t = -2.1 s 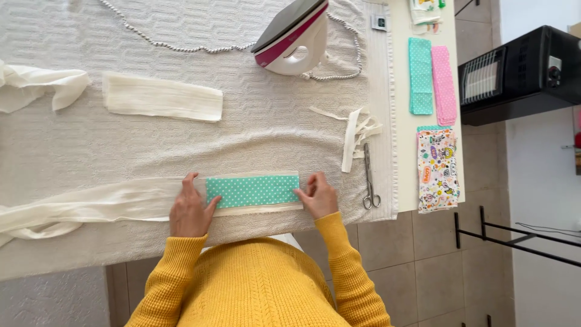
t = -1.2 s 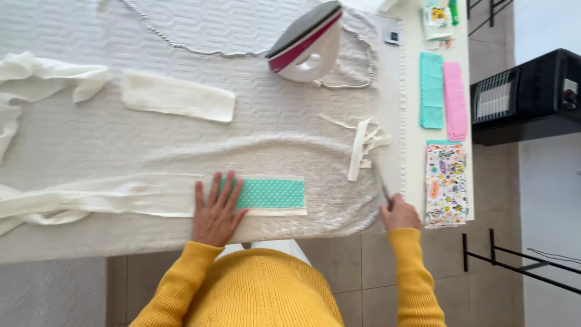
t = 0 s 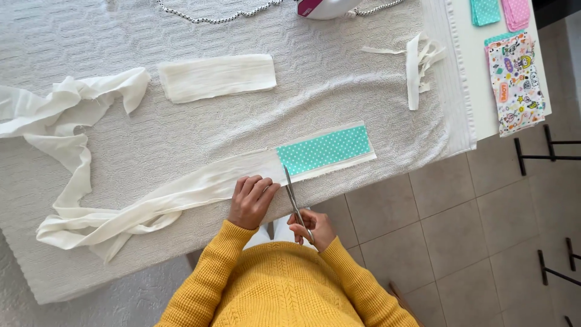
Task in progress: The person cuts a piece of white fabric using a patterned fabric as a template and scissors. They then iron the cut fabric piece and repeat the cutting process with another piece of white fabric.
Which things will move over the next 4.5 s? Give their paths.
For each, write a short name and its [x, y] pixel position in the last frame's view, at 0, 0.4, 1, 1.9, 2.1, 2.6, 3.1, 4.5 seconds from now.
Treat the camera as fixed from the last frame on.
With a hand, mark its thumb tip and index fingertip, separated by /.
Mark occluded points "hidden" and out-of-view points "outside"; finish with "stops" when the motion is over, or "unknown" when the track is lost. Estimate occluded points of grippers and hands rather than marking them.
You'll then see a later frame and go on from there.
metal scissors: [296, 207] [292, 201] [292, 204] [290, 184] [290, 184] [355, 179] [422, 152] [405, 174]
teal polka-dot fabric with white backing: [324, 150] [324, 150] [324, 150] [324, 150] [324, 150] [324, 150] [324, 150] [321, 168]
left hand: [272, 192]/[276, 183] [272, 191]/[275, 183] [273, 190]/[273, 186] [273, 190]/[274, 185] [275, 190]/[275, 185] [285, 183]/[283, 170] [326, 201]/[318, 193] [380, 183]/[378, 179]
right hand: [290, 228]/[291, 226] [287, 221]/[290, 222] [285, 223]/[292, 226] [282, 199]/[290, 205] [281, 201]/[291, 206] [343, 202]/[352, 201] [436, 172]/[439, 164] [428, 185]/[426, 176]

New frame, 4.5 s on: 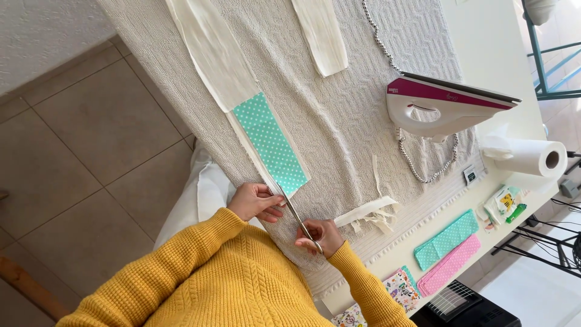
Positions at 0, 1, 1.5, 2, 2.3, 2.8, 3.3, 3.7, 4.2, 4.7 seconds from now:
metal scissors: [298, 218] [292, 205] [287, 203] [283, 191] [281, 190] [276, 181] [275, 179] [268, 164] [262, 157] [259, 154]
thin white fabric offcut: [253, 155] [238, 146] [226, 144] [215, 140] [201, 133] [204, 124] [193, 110] [189, 109] [188, 112] [183, 115]
left hand: [281, 198]/[283, 197] [279, 196]/[282, 196] [264, 173]/[265, 179] [264, 171]/[266, 176] [257, 160]/[259, 169] [254, 157]/[259, 164] [245, 137]/[250, 146] [244, 138]/[250, 145] stops
right hand: [295, 244]/[301, 241] [285, 225]/[293, 223] [284, 227]/[293, 226] [278, 213]/[285, 211] [276, 213]/[286, 211] [271, 202]/[278, 200] [269, 198]/[278, 197] [262, 185]/[272, 185] [257, 179]/[266, 179] [252, 173]/[262, 171]

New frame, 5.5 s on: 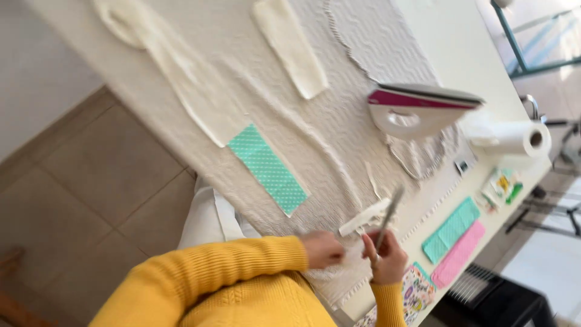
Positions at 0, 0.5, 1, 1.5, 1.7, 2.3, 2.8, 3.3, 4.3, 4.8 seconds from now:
metal scissors: [383, 227] [351, 218] [322, 187] [338, 144] [317, 109] [293, 236] [246, 231] [249, 221] stops
teal polka-dot fabric with white backing: [267, 170] [276, 174] [272, 177] [297, 173] [298, 161] [294, 167] [298, 165] stops
thin white fabric offcut: [350, 247] [429, 232] stops
left hand: [339, 259]/[337, 258] [297, 171]/[305, 155] [285, 183]/[289, 175] [271, 179]/[277, 173] [277, 182]/[279, 179] [270, 194]/[275, 194] [269, 187]/[266, 192] [268, 189]/[265, 191] [268, 187]/[266, 189] [276, 185]/[270, 187]
right hand: [361, 236]/[366, 236] [331, 217]/[348, 212] [301, 197]/[323, 190] [343, 158]/[349, 152] [331, 122]/[336, 116] [275, 240]/[282, 243] [228, 242]/[231, 243] [230, 226]/[234, 229] [226, 227]/[227, 233] [224, 227]/[227, 235]

